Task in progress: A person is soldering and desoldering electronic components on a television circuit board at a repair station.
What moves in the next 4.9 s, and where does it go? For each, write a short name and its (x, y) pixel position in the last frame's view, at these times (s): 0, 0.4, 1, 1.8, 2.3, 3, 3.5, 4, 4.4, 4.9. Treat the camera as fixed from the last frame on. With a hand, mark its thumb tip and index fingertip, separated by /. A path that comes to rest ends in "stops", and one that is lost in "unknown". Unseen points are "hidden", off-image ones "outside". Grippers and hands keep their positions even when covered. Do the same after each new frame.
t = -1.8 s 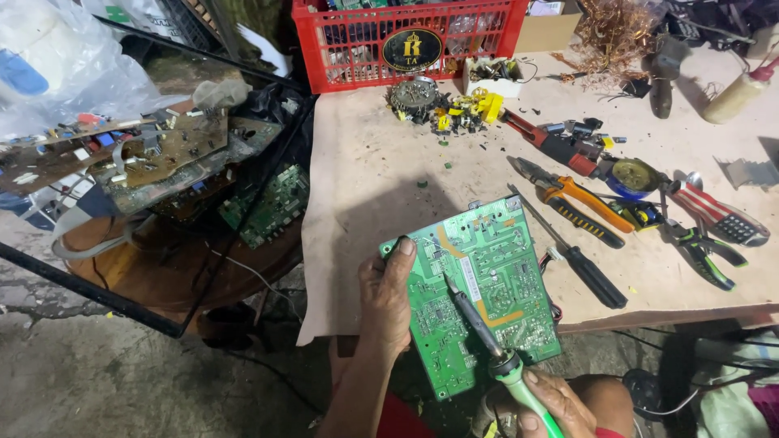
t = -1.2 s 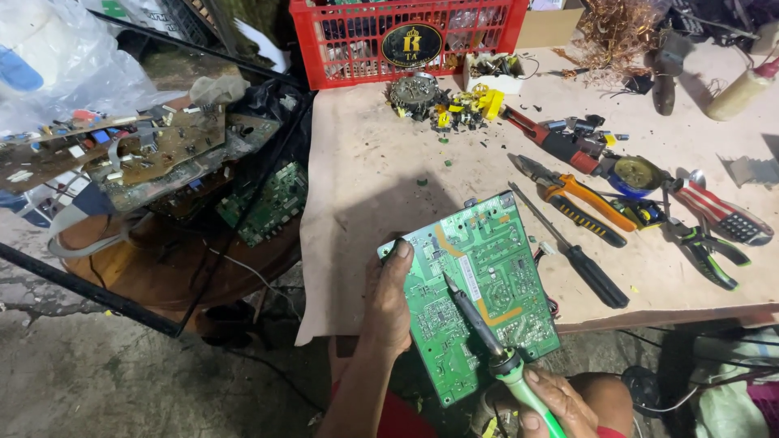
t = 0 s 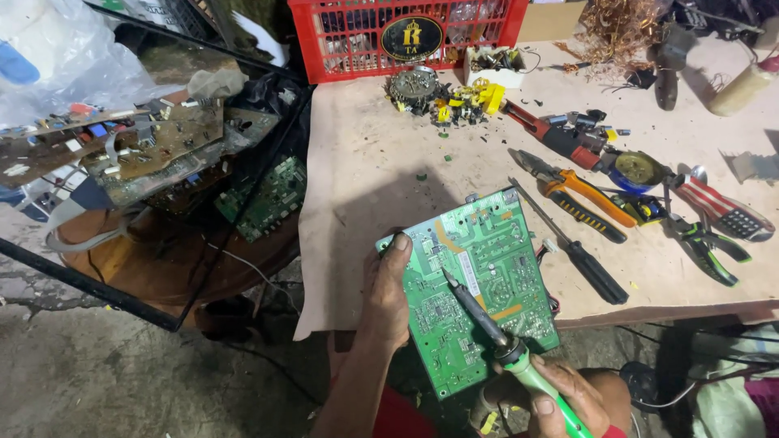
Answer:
green-handled soldering iron: (510, 352) (506, 356) (509, 354) (499, 358) (487, 363) (487, 364) (488, 361) (490, 364) (485, 367) (483, 362)
left hand: (403, 242)/(413, 231) (402, 241)/(409, 226) (401, 242)/(416, 239) (397, 248)/(408, 226) (393, 248)/(399, 224) (394, 251)/(398, 225) (394, 250)/(400, 224) (398, 245)/(414, 224) (398, 245)/(411, 220) (394, 249)/(399, 223)
right hand: (539, 393)/(540, 362) (525, 392)/(534, 367) (538, 394)/(536, 363) (517, 392)/(526, 373) (514, 411)/(512, 387) (507, 385)/(504, 366) (502, 407)/(509, 375) (499, 404)/(507, 374) stops

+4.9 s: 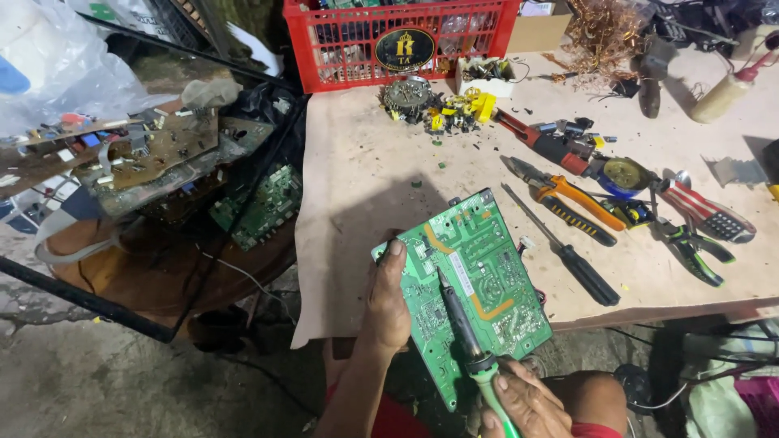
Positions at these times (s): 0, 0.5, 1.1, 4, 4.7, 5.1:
green circuit board with orange stripe: (464, 296) (463, 296) (455, 298) (425, 256) stops
green-handled soldering iron: (481, 363) (483, 364) (574, 388) hidden (732, 425) (723, 433)
left hand: (392, 252)/(396, 227) (392, 250)/(404, 223) (385, 239)/(436, 231) (395, 192)/(392, 182) (529, 258)/(532, 264) (532, 264)/(521, 283)
right hand: (493, 405)/(502, 376) (497, 404)/(502, 374) outside/(601, 414) unknown

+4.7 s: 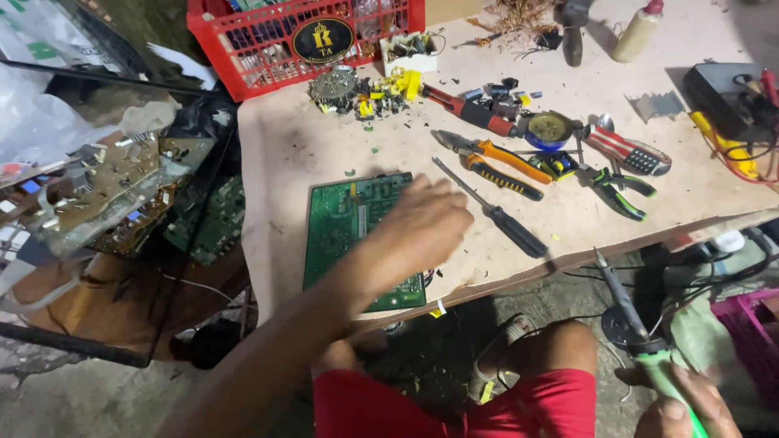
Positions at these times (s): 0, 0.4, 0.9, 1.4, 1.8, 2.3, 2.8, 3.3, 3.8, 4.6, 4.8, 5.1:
green circuit board with orange stripe: (363, 243) (363, 243) (363, 243) (363, 243) (363, 243) (363, 243) (363, 243) (362, 243) (414, 285) stops
green-handled soldering iron: (649, 349) (648, 358) (653, 354) (517, 262) (480, 309) (494, 312) (530, 281) (420, 215) (517, 284) (504, 289) (504, 286) (499, 281)
piece of solder wire: hidden hidden hidden (449, 292) (425, 348) (405, 360) (327, 252) (315, 222) (350, 281) (333, 217) (325, 205) (330, 198)
left hand: (454, 228)/(461, 232) (461, 232)/(452, 253) (473, 218)/(482, 227) (444, 289)/(447, 286) (415, 347)/(418, 341) (379, 351)/(389, 346) (281, 290)/(299, 285) (296, 217)/(297, 214) (343, 282)/(355, 277) (325, 215)/(338, 211) (322, 201)/(336, 202) (337, 203)/(338, 199)
right hand: (675, 399)/(674, 364) (673, 402)/(656, 372) (676, 418)/(688, 378) (489, 321)/(519, 307) (455, 362)/(473, 351) (483, 375)/(477, 363) (513, 328)/(513, 311) (386, 276)/(406, 241) (467, 330)/(502, 323) (461, 324)/(486, 319) (465, 320)/(489, 312) (466, 319)/(484, 310)

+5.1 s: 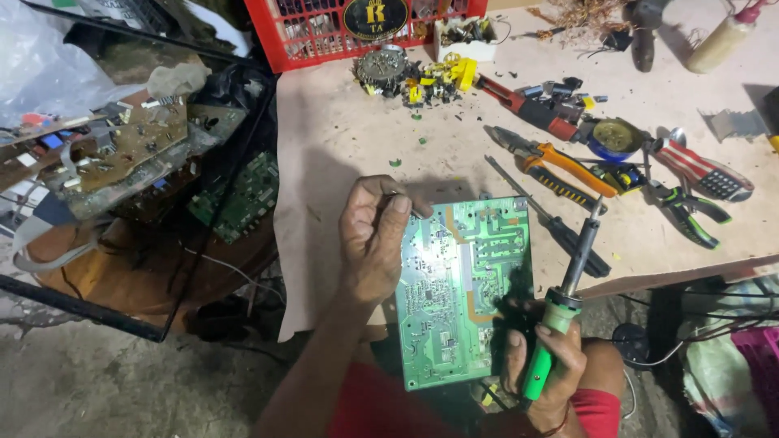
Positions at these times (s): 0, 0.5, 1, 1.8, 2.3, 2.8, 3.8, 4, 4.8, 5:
green-handled soldering iron: (562, 301) (557, 304) (557, 298) (524, 342) (519, 350) (511, 345) stops
piece of solder wire: (397, 192) (389, 195) (402, 218) (406, 224) (418, 237) (425, 238) (429, 243) stops
left hand: (406, 198)/(405, 194) (393, 201)/(397, 196) (403, 221)/(411, 213) (405, 224)/(406, 213) (414, 234)/(415, 222) (424, 232)/(416, 224) (435, 241)/(427, 232) stops
right hand: (519, 335)/(543, 329) (514, 337)/(539, 337) (519, 331)/(534, 327) (541, 400)/(554, 362) (552, 391)/(541, 357) (543, 378)/(536, 350) stops

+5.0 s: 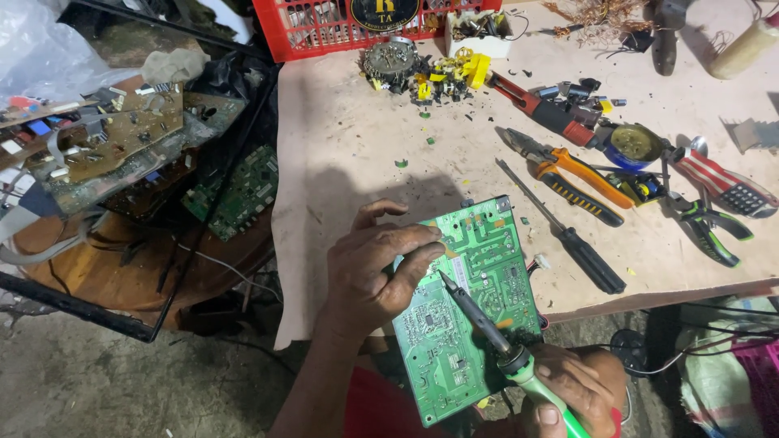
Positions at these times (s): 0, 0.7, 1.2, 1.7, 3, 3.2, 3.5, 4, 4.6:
piece of solder wire: (437, 254) (435, 253) (436, 252) (437, 254) hidden hidden hidden (424, 272) (424, 271)
left hand: (442, 246)/(436, 238) (437, 244)/(436, 235) (440, 246)/(435, 233) (430, 256)/(438, 241) (424, 274)/(433, 262) (420, 274)/(432, 264) (417, 278)/(433, 271) (412, 276)/(432, 267) (419, 273)/(432, 264)

